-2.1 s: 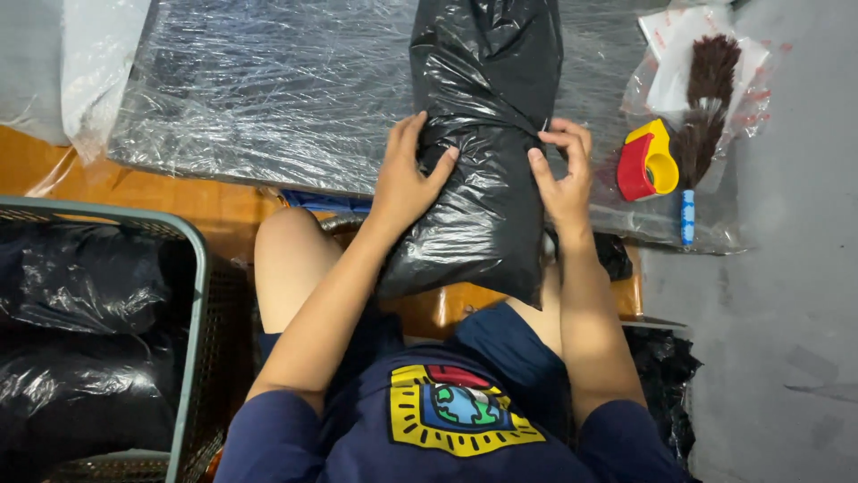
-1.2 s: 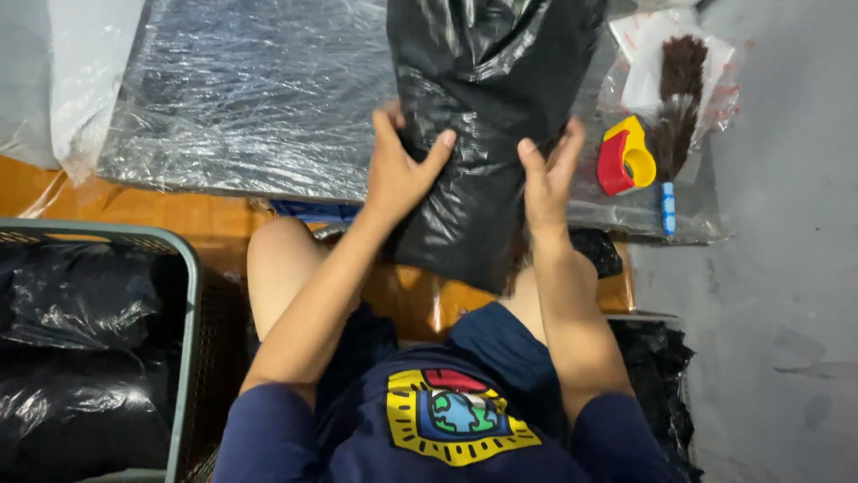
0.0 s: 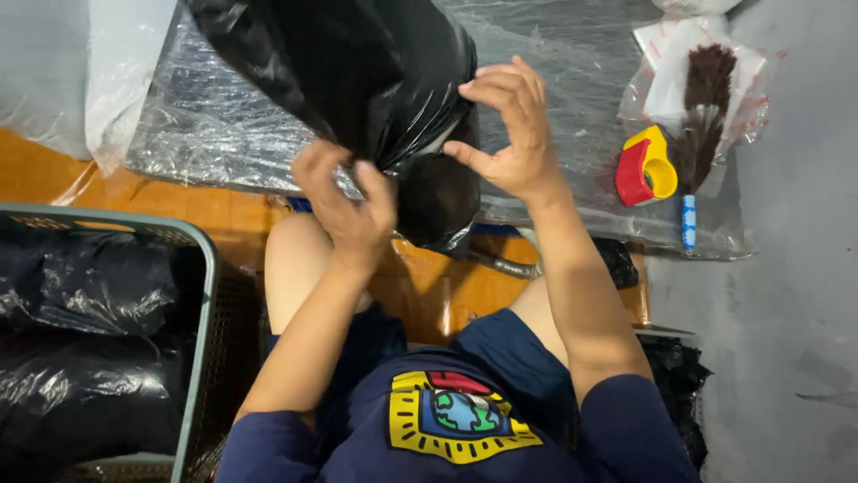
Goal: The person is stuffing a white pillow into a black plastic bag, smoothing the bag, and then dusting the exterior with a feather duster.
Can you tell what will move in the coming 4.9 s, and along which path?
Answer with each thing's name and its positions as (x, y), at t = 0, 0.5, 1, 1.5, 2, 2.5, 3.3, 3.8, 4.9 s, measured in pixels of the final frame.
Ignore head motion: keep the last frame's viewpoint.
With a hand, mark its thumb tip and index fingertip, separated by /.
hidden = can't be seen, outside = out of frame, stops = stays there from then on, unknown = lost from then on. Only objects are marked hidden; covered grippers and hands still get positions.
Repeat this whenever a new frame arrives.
pillow in black plastic bag: (395, 94) (393, 89) (410, 85) (423, 84) (428, 79) (419, 87) (390, 89) (401, 97) (528, 70)
left hand: (364, 169)/(348, 154) (386, 137)/(362, 113) (403, 118)/(379, 98) (402, 102)/(398, 73) (411, 98)/(409, 83) (393, 101)/(393, 88) (350, 103)/(349, 92) (396, 110)/(389, 93) (529, 125)/(492, 90)
right hand: (440, 149)/(462, 93) (437, 95)/(440, 82) (459, 90)/(464, 86) (446, 116)/(449, 89) (453, 105)/(452, 109) (491, 100)/(490, 89) (442, 112)/(441, 104) (436, 103)/(427, 90) (562, 113)/(563, 110)

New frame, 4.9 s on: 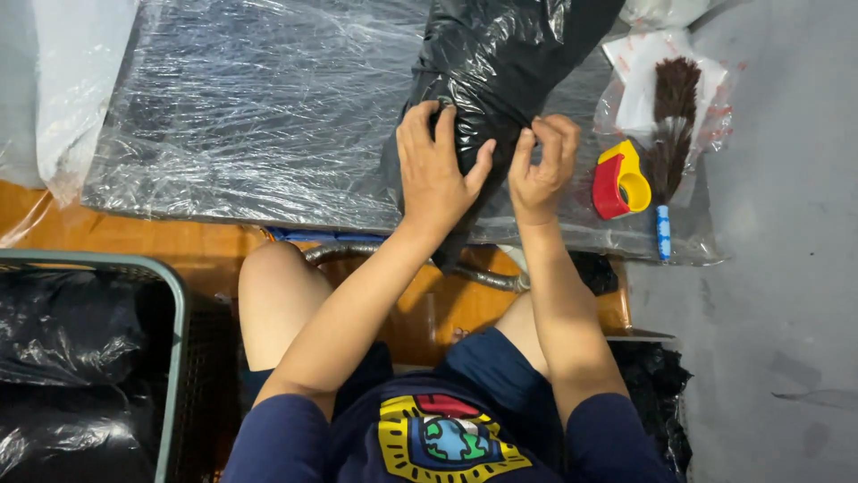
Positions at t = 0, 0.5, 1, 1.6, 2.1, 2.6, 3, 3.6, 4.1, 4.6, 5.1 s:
pillow in black plastic bag: (489, 87) (506, 91) (503, 115) (470, 149) (470, 153) (470, 153) (511, 106) (512, 106) (509, 121) (498, 129) (485, 125)
left hand: (495, 142)/(455, 110) (507, 142)/(453, 72) (495, 127)/(457, 83) (496, 168)/(467, 125) (486, 164)/(459, 133) (448, 117)/(413, 131) (473, 128)/(431, 48) (461, 192)/(429, 82) (460, 197)/(427, 79) (450, 208)/(430, 98) (440, 208)/(418, 109)
right hand: (526, 128)/(527, 126) (535, 143)/(541, 139) (542, 143)/(551, 138) (535, 157)/(532, 139) (528, 166)/(518, 156) (534, 147)/(502, 151) (559, 161)/(567, 115) (503, 217)/(515, 183) (501, 221)/(502, 207) (490, 228)/(492, 223) (480, 224)/(481, 221)

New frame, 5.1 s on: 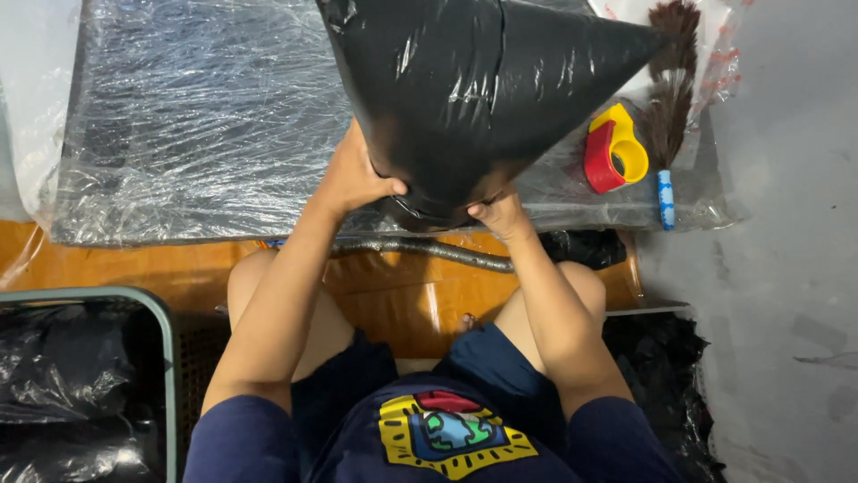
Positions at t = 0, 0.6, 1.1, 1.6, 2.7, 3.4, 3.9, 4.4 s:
pillow in black plastic bag: (456, 105) (441, 99) (413, 98) (425, 126) (371, 133) (360, 136) (386, 140) (401, 140)
left hand: (414, 203)/(380, 97) (410, 150)/(362, 94) (385, 121)/(358, 115) (379, 114)/(372, 152) (353, 156)/(342, 144) (350, 158)/(303, 128) (354, 169)/(321, 138) (408, 200)/(385, 171)
right hand: (465, 210)/(469, 205) (475, 159)/(490, 113) (418, 138)/(473, 82) (499, 107)/(486, 100) (422, 161)/(416, 146) (416, 147)/(427, 148) (467, 158)/(469, 124) (464, 155)/(466, 148)

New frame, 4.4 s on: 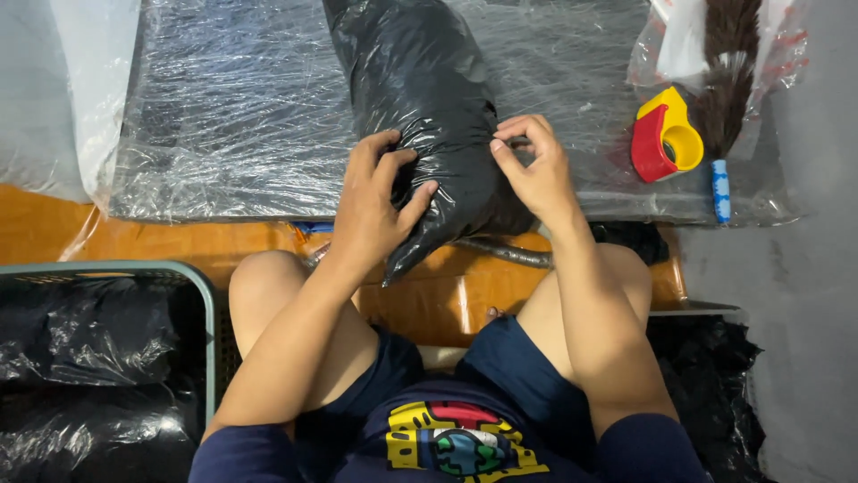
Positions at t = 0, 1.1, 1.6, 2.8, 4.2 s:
pillow in black plastic bag: (429, 127) (423, 126) (375, 125) (349, 121) (347, 127)
left hand: (434, 188)/(412, 158) (378, 177)/(348, 163) (369, 113)/(346, 86) (354, 161)/(342, 167) (353, 183)/(331, 176)
right hand: (494, 144)/(497, 137) (493, 141)/(491, 125) (407, 177)/(421, 122) (385, 132)/(383, 108) (381, 130)/(379, 126)

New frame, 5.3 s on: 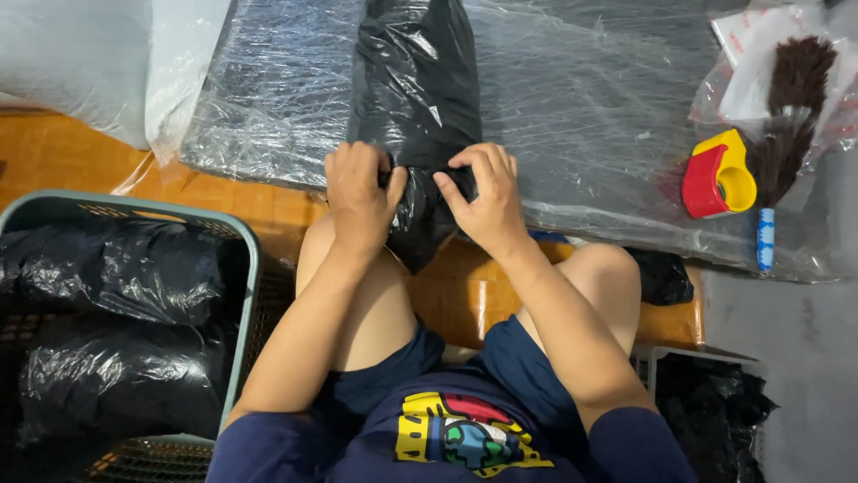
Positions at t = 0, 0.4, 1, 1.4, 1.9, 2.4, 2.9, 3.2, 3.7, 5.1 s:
pillow in black plastic bag: (418, 121) (405, 120) (458, 111) (461, 116) (460, 120) (456, 115) (445, 121) (446, 122) (448, 118) (447, 109)
left hand: (405, 166)/(387, 173) (385, 174)/(362, 184) (405, 166)/(385, 165) (441, 129)/(434, 117) (436, 124)/(434, 128) (460, 137)/(427, 132) (501, 184)/(475, 150) (483, 177)/(483, 127) stops
right hand: (433, 172)/(451, 168) (475, 159)/(487, 145) (488, 156)/(518, 120) (486, 161)/(500, 120) (476, 159)/(481, 131) (470, 154)/(473, 125) (497, 125)/(504, 114) (497, 130)/(498, 120) (507, 123)/(512, 120) (513, 100)/(511, 100)

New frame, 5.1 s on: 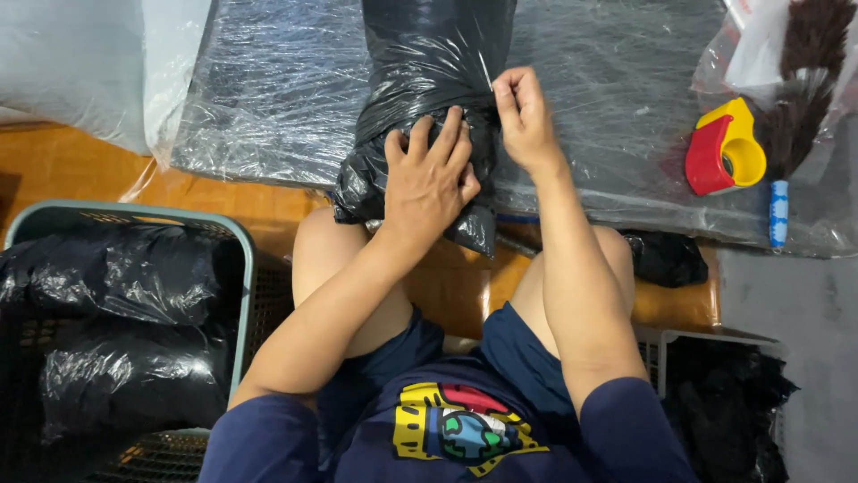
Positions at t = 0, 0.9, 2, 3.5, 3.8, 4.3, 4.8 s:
pillow in black plastic bag: (432, 101) (433, 99) (437, 118) (460, 136) (454, 133) (442, 145) (427, 142)
brown feather duster with blue handle: (800, 107) (800, 107) (800, 107) (827, 126) (852, 130) (726, 122) (508, 143)
left hand: (469, 165)/(463, 122) (477, 174)/(469, 127) (473, 167)/(453, 120) (442, 198)/(420, 152) (442, 189)/(413, 148) (441, 198)/(415, 162) (441, 211)/(418, 181)
right hand: (501, 87)/(498, 87) (483, 104)/(477, 92) (480, 174)/(474, 157) (783, 213)/(812, 214) (831, 220)/outside (717, 240)/(744, 228) (608, 269)/(611, 235)

